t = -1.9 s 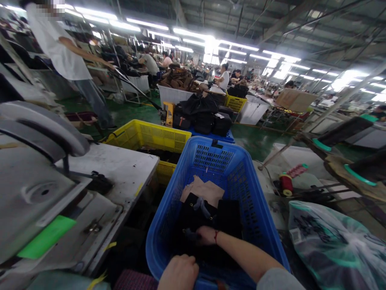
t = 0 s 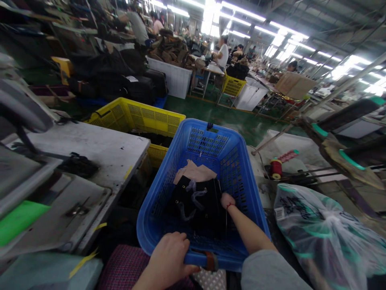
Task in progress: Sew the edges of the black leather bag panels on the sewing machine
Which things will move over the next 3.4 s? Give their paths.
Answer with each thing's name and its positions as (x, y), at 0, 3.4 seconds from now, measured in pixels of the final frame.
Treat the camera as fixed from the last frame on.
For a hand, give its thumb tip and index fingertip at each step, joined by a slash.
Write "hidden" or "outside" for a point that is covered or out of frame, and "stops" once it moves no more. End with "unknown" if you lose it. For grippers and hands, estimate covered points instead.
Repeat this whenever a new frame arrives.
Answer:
right hand: (219, 194)/(222, 192) (207, 195)/(205, 197)

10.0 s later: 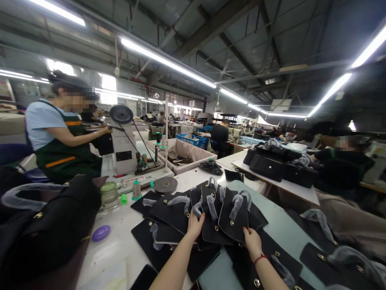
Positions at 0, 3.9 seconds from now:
left hand: (204, 214)/(200, 207) outside
right hand: (243, 226)/(241, 232) outside

